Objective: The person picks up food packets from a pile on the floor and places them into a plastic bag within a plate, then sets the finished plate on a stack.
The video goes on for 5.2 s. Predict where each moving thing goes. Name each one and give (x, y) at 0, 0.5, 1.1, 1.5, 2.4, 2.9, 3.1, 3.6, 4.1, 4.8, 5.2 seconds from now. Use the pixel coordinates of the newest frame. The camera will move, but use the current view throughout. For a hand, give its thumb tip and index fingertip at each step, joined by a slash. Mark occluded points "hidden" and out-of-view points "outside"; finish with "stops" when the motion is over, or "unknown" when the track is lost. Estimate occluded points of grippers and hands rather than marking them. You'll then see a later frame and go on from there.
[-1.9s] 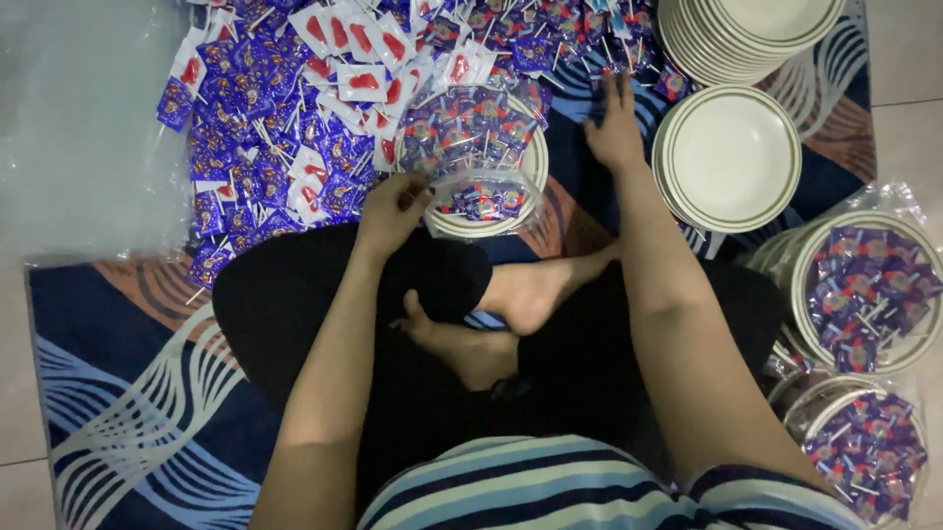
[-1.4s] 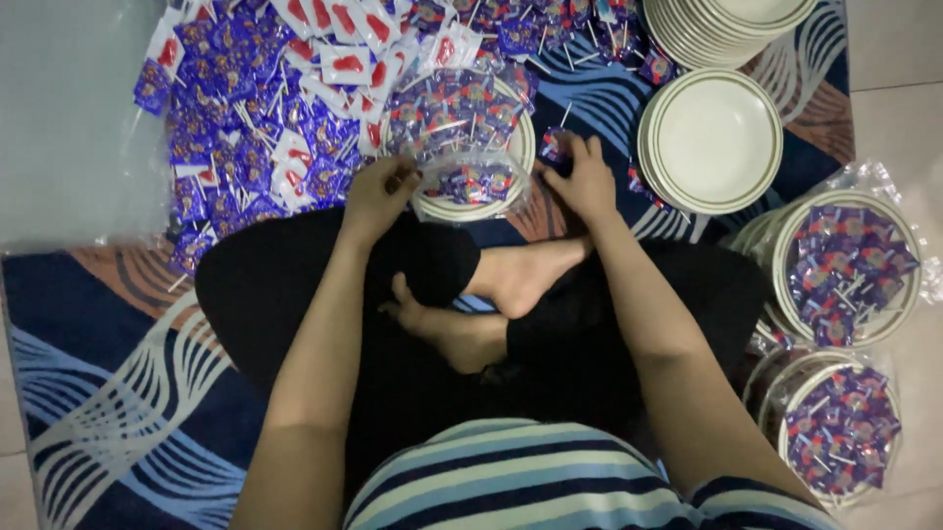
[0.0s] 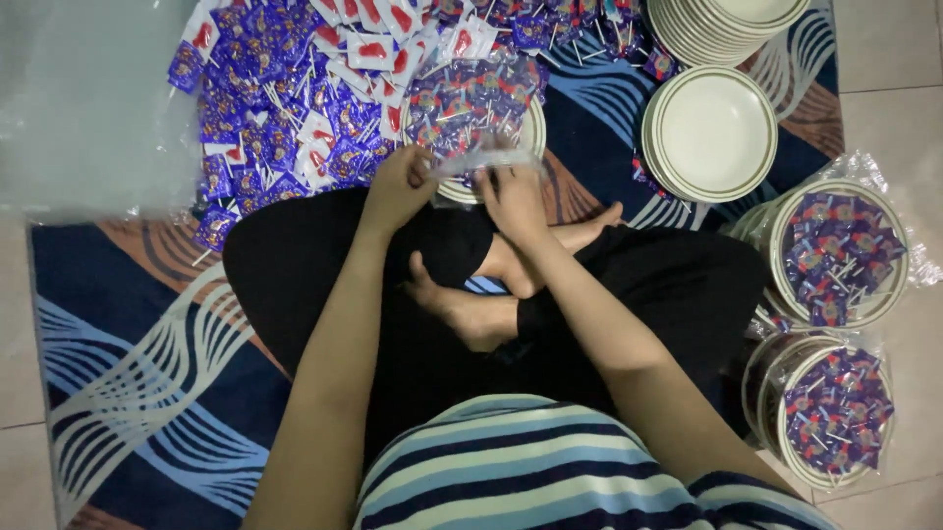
plate of lollipops in a clear plastic bag: (471, 127) (476, 123) (480, 130) (484, 128) (485, 131) (484, 133) (488, 132) (496, 129) (436, 32) (376, 26) (392, 32)
left hand: (438, 181)/(434, 162) (436, 198)/(435, 186) (447, 196)/(436, 175) (424, 176)/(421, 172) (453, 187)/(446, 180) (433, 189)/(419, 184) (445, 208)/(437, 212) (442, 126)/(445, 128) (387, 75)/(372, 70) (339, 94)/(321, 94) (345, 92)/(332, 89)
right hand: (468, 167)/(483, 157) (536, 188)/(525, 159) (545, 181)/(551, 172) (555, 176)/(556, 166) (544, 181)/(548, 172) (555, 186)/(556, 180) (592, 185)/(590, 180) (601, 201)/(602, 193) (681, 158)/(687, 154) (524, 214)/(527, 214) (712, 50)/(649, 53)

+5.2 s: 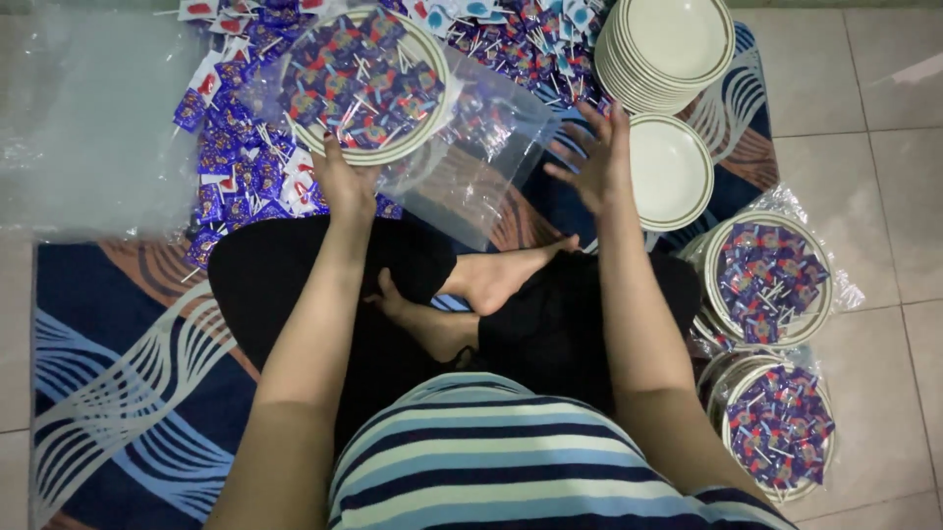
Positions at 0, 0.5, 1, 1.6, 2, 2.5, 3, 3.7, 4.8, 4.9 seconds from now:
plate of lollipops in a clear plastic bag: (365, 85) (368, 93) (384, 101) (446, 139) (481, 118) (496, 132) (637, 165) (841, 353) (814, 416) (814, 416)
left hand: (323, 134)/(314, 131) (321, 141)/(316, 137) (330, 125)/(328, 117) (376, 127)/(385, 118) (435, 215)/(423, 187) (391, 119)/(419, 124) (558, 127)/(561, 106) (794, 290)/(806, 278) (813, 290)/(832, 272) (804, 269)/(821, 251)
right hand: (621, 104)/(581, 105) (552, 171)/(558, 169) (528, 139)/(520, 151) (511, 106)/(507, 120) (549, 98)/(541, 99) (571, 119)/(569, 119) (717, 181)/(704, 180) (887, 416)/(879, 410) (895, 465)/(913, 460) (901, 433)/(918, 425)

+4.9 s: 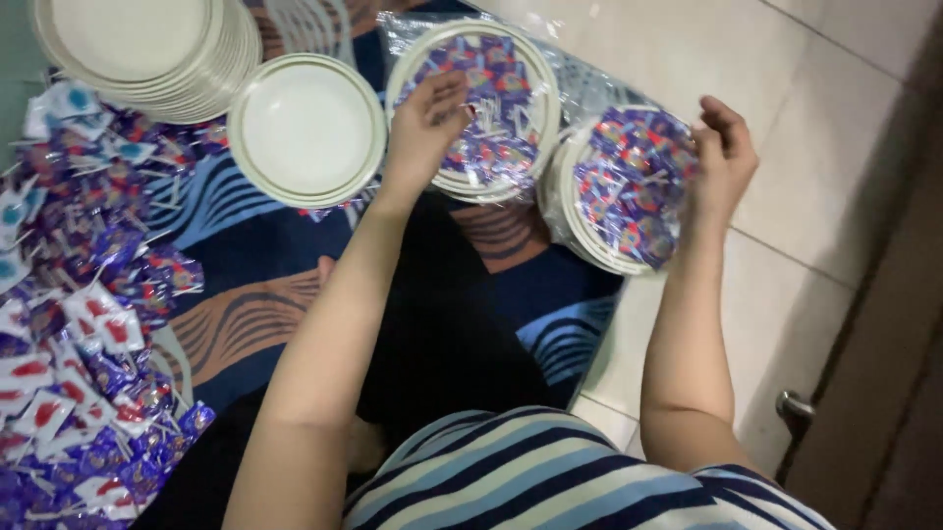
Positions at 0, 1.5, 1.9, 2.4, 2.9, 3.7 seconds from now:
empty cream plate with green rim: (306, 128) (236, 246) (210, 354) stops
left hand: (468, 112)/(463, 75) (201, 287)/(164, 281) (173, 414)/(147, 397) outside outside outside
right hand: (698, 129)/(704, 103) (282, 185)/(282, 163) (246, 293)/(234, 273) (169, 355)/(137, 338) outside outside

